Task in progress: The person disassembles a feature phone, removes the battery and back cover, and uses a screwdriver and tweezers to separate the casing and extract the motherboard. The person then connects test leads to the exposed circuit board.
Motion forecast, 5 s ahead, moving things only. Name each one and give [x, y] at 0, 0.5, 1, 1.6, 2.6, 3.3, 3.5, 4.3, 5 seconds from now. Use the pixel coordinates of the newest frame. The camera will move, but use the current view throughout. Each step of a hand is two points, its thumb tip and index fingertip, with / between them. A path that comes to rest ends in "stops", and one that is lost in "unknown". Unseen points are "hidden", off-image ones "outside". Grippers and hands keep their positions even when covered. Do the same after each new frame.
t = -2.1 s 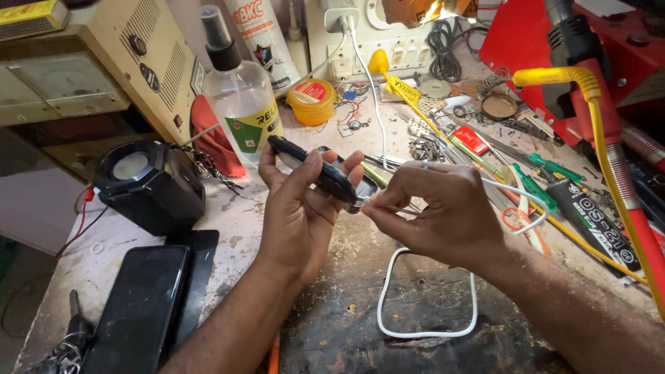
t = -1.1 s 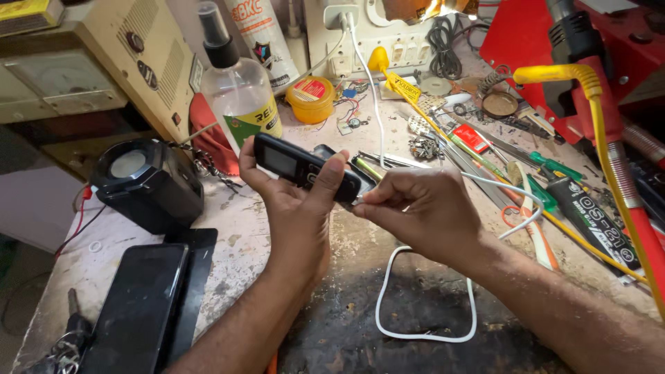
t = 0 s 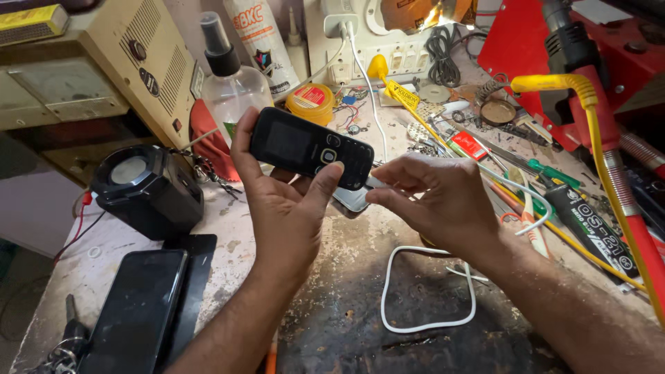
black feature phone: [312, 149] [318, 153] [322, 158] [331, 162] [351, 183] [314, 152] [319, 150] [319, 152] [325, 155]
left hand: [339, 171]/[255, 114] [335, 174]/[269, 112] [336, 176]/[280, 117] [348, 182]/[315, 137] [370, 201]/[370, 168] [331, 167]/[244, 118] [344, 172]/[256, 111] [351, 180]/[269, 118] [350, 188]/[283, 105]
right hand: [371, 196]/[378, 177] [369, 199]/[383, 196] [369, 201]/[390, 200] [371, 199]/[390, 191] [378, 198]/[383, 180] [377, 190]/[384, 175] [387, 181]/[386, 167] [388, 179]/[390, 167] [371, 196]/[377, 183]

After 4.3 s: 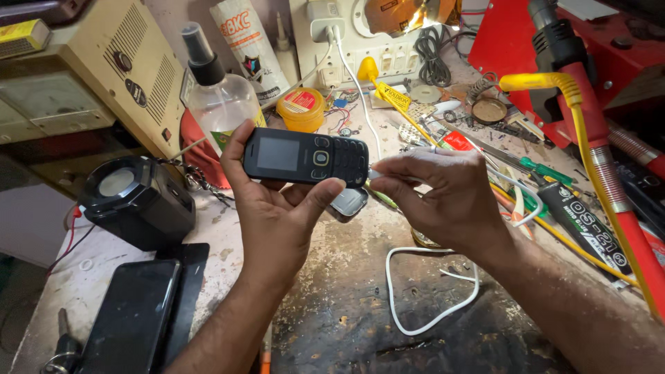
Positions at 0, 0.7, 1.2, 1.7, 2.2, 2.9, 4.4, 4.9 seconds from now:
black feature phone: [306, 158] [311, 161] [341, 181] stops
white charging cable: [391, 252] [389, 256] [396, 271] stops
left hand: [338, 185]/[255, 125] [338, 192]/[268, 112] [344, 214]/[304, 130] [335, 200]/[311, 129] [326, 187]/[314, 127] stops
right hand: [376, 183]/[378, 171] [361, 200]/[367, 187] [375, 177]/[354, 183] [368, 186]/[350, 192] stops

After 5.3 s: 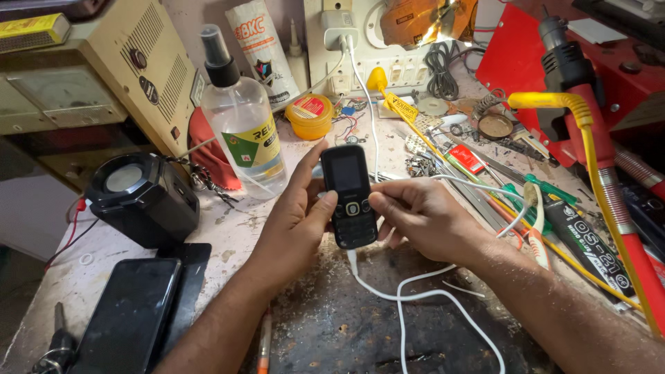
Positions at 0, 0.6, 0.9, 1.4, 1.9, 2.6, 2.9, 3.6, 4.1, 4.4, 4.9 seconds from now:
black feature phone: [348, 196] [348, 236] [348, 238] [361, 243] [378, 274] stops
white charging cable: [400, 285] [404, 295] [404, 296] [413, 313] [433, 318] [426, 321] stops
left hand: [336, 193]/[325, 138] [340, 211]/[336, 188] [341, 214]/[337, 191] [346, 219]/[351, 194] [360, 244]/[361, 217] [361, 231]/[342, 210] [346, 215]/[337, 210] [339, 212]/[331, 213] stops
right hand: [373, 202]/[362, 203] [363, 227]/[366, 223] [365, 224]/[366, 216] [420, 149]/[386, 152] [428, 136]/[409, 133] [384, 214]/[388, 206] [380, 244]/[374, 240] [344, 94]/[355, 104] [328, 92]/[354, 85] [330, 90]/[354, 82] [327, 90]/[353, 89]

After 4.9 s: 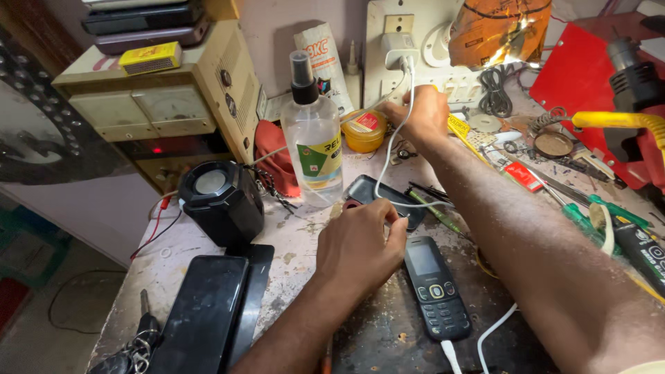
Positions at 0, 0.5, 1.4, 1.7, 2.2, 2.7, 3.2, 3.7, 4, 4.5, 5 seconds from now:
black feature phone: [434, 288] [434, 288] [434, 288] [434, 288] [434, 288] [434, 288] [434, 288] [434, 288] [434, 288] [436, 298] [455, 236]
white charging cable: [482, 338] [482, 338] [482, 338] [482, 338] [482, 338] [482, 338] [482, 338] [482, 338] [482, 338] [482, 338] [479, 356]
left hand: [404, 224]/[392, 224] [405, 223]/[393, 224] [406, 225]/[394, 226] [405, 225]/[393, 227] [406, 225]/[394, 228] [406, 225]/[394, 226] [406, 224]/[394, 225] [404, 222]/[392, 225] [390, 210]/[384, 210] [421, 254]/[405, 254] [437, 242]/[436, 190]
right hand: [385, 108]/[410, 108] [390, 113]/[411, 113] [388, 106]/[410, 112] [386, 107]/[410, 112] [385, 106]/[410, 109] [383, 108]/[407, 119] [384, 107]/[412, 110] [411, 102]/[410, 107] [448, 97]/[445, 94] [421, 354]/[444, 264] [441, 295]/[472, 218]

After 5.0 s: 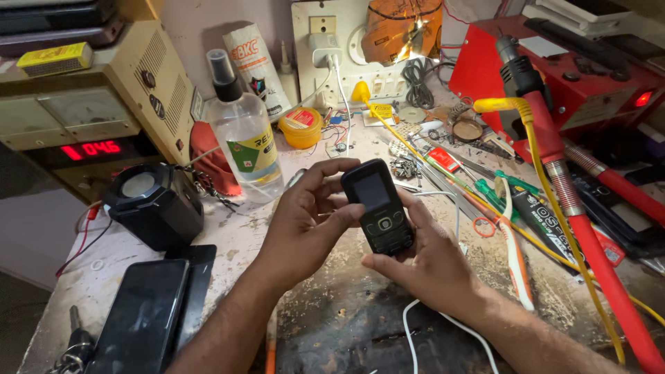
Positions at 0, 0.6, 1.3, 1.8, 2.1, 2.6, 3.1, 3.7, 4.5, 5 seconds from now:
black feature phone: [378, 208] [359, 201] [346, 190] [327, 171] [340, 176] [348, 193] [348, 211] [325, 212] [337, 235] [353, 229]
white charging cable: [406, 310] [407, 307] [407, 309] [405, 296] [401, 278] stops
phone battery: hidden hidden [360, 191] [343, 179] [350, 192] [361, 211] [369, 226] [439, 228] stops
red test lead: [83, 239] [83, 239] [83, 239] [83, 239] [83, 239] [83, 239] [83, 239] [83, 239] [79, 237] [119, 218]
black test lead: [96, 239] [96, 239] [96, 239] [96, 239] [96, 239] [96, 239] [96, 239] [96, 239] [93, 237] [133, 220]
left hand: [359, 213]/[355, 166] [373, 213]/[323, 146] [343, 195]/[309, 147] [324, 174]/[284, 121] [363, 214]/[335, 133] [359, 233]/[352, 151] [353, 236]/[346, 165] [323, 193]/[325, 183] [99, 245]/[77, 240] unknown
right hand: [369, 261]/[391, 190] [380, 246]/[384, 203] [393, 226]/[393, 226] [382, 191]/[386, 176] [360, 177]/[350, 153] [362, 192]/[347, 173] [370, 206]/[346, 186] [347, 226]/[345, 194] [348, 262]/[347, 232] [344, 259]/[351, 226]

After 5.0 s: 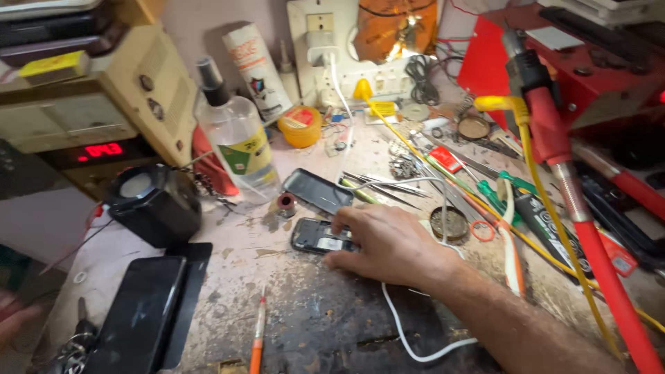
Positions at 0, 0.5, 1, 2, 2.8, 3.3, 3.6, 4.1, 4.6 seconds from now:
red test lead: [113, 225] [156, 203] [219, 171] [433, 245] [253, 266] [319, 291] [269, 282] [309, 215] [250, 205]
black test lead: [127, 227] [170, 208] [232, 181] [463, 270] [376, 160] [380, 287] [405, 280] [436, 272] [427, 278]
right hand: [330, 264]/[339, 231] [300, 292]/[293, 256] [328, 290]/[325, 286] [387, 167]/[366, 181] [379, 163]/[369, 153] [368, 213]/[357, 197] [335, 215]/[338, 191] [372, 163]/[358, 180] [339, 211]/[334, 204]

